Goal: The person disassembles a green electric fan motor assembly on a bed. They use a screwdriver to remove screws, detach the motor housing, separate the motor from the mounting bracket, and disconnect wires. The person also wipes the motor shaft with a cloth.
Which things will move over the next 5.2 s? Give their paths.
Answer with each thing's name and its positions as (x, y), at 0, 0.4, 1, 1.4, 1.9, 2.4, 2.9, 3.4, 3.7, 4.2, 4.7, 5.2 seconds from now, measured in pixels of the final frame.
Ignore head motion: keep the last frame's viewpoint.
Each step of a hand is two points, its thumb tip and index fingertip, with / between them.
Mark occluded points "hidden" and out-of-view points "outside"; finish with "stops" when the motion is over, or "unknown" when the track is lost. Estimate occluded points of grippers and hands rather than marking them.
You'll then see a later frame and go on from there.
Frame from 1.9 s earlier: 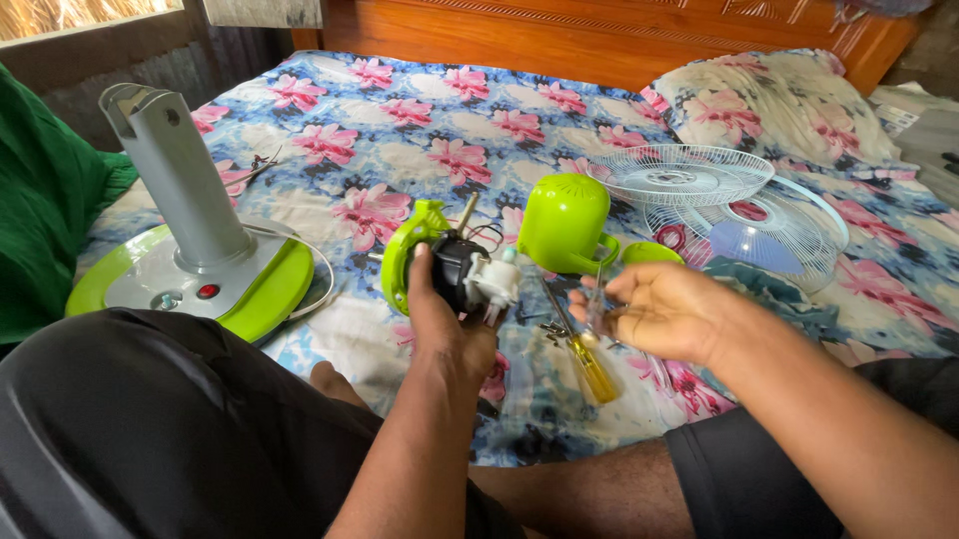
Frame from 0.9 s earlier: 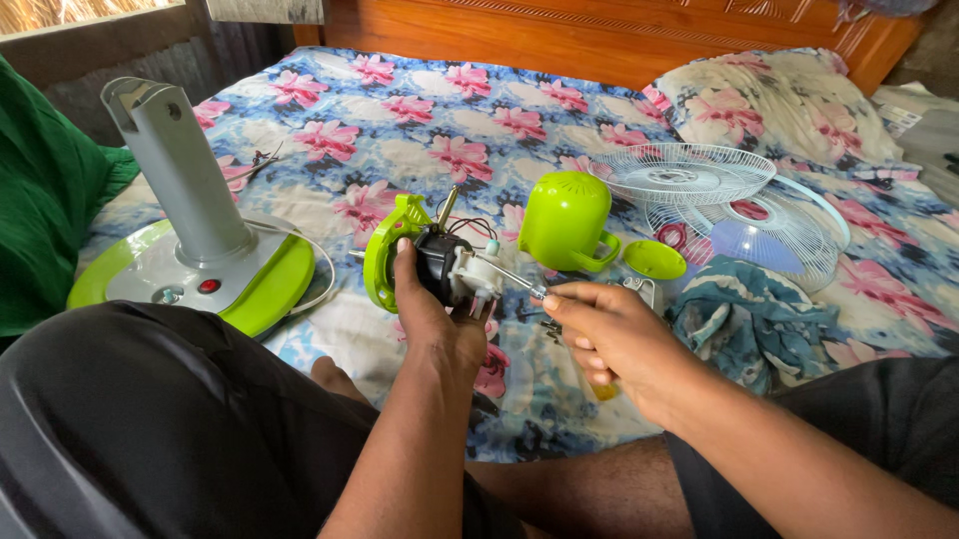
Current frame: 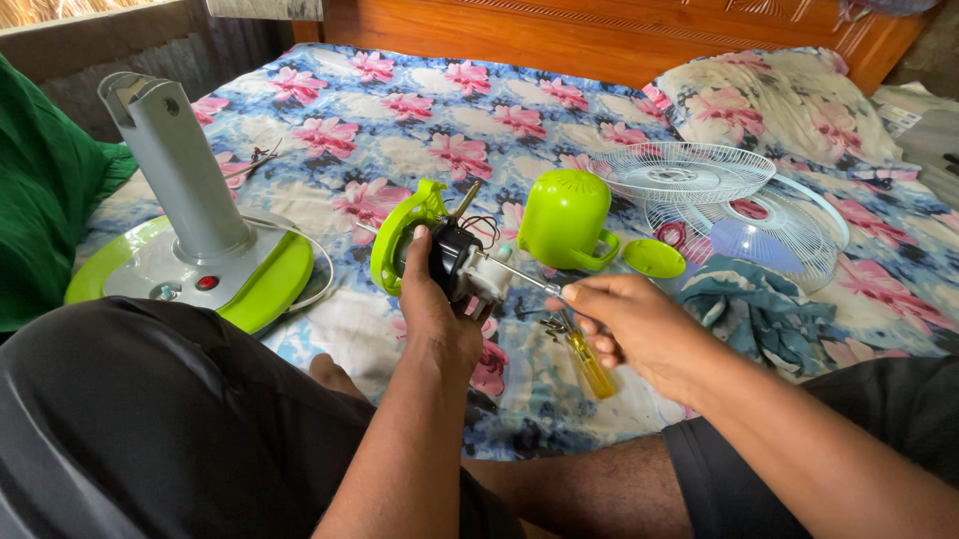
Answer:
green and black fan motor assembly: (444, 252) (444, 251) (449, 252) (451, 250) (456, 252) (472, 256) (437, 256) (438, 251) (435, 255) (439, 250) (444, 246) (448, 249)
clear-handled tester screwdriver: (548, 287) (552, 289) (551, 299) (553, 298) (585, 263) (549, 279) (571, 275) (547, 270) (533, 304) (535, 313) (533, 305) (531, 320)
left hand: (419, 234)/(445, 238) (422, 233)/(444, 243) (435, 232)/(438, 248) (440, 231)/(430, 248) (451, 231)/(433, 249) (487, 240)/(462, 248) (423, 238)/(425, 254) (403, 239)/(439, 233) (399, 245)/(440, 234) (405, 240)/(439, 230) (416, 234)/(447, 234) (422, 235)/(448, 236)
right hand: (568, 292)/(550, 310) (569, 302)/(566, 308) (564, 309)/(565, 316) (557, 318)/(573, 301) (560, 289)/(562, 287) (530, 299)/(544, 293) (559, 305)/(561, 307) (566, 281)/(546, 293) (555, 309)/(541, 327) (547, 307)/(522, 341) (536, 321)/(532, 294) (541, 328)/(538, 347)

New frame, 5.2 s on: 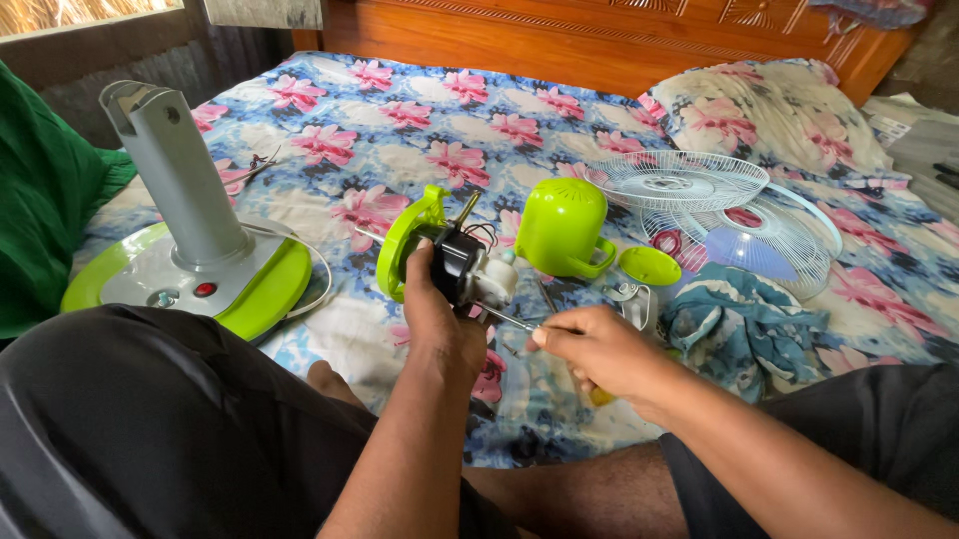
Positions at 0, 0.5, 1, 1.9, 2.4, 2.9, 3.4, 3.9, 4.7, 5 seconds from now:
clear-handled tester screwdriver: (529, 328) (532, 323) (529, 326) (547, 323) (547, 332) (551, 323) (538, 311) stops
right hand: (539, 336)/(536, 355) (545, 339)/(549, 337) (545, 338)/(542, 349) (558, 314)/(521, 327) (571, 312)/(538, 328) (566, 304)/(546, 309) (554, 319)/(531, 317) (562, 301)/(546, 294) (572, 294)/(543, 328) (558, 320)/(539, 314)

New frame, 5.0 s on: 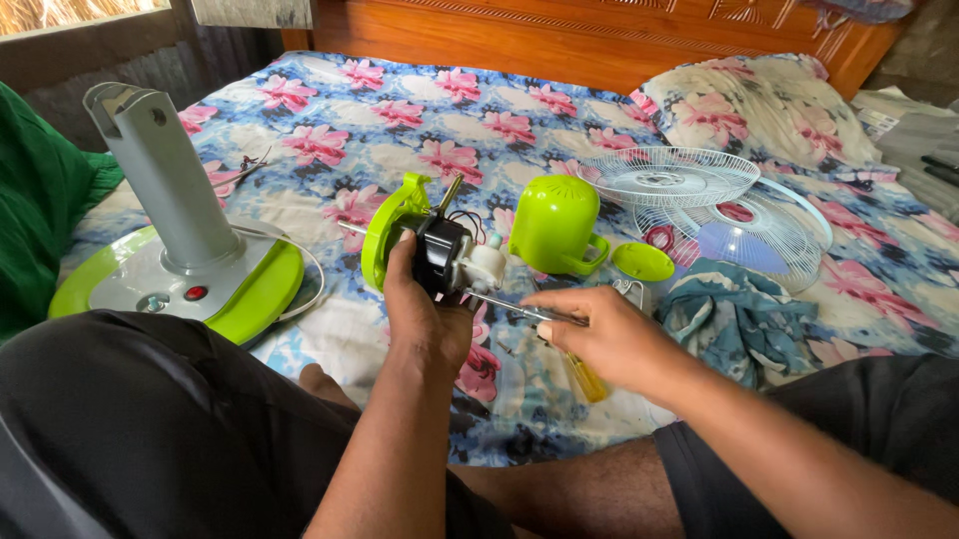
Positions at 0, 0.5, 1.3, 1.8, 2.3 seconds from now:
right hand: (547, 318)/(529, 313) (545, 322)/(543, 323) (542, 336)/(566, 317) (538, 340)/(566, 322) (548, 349)/(567, 324)

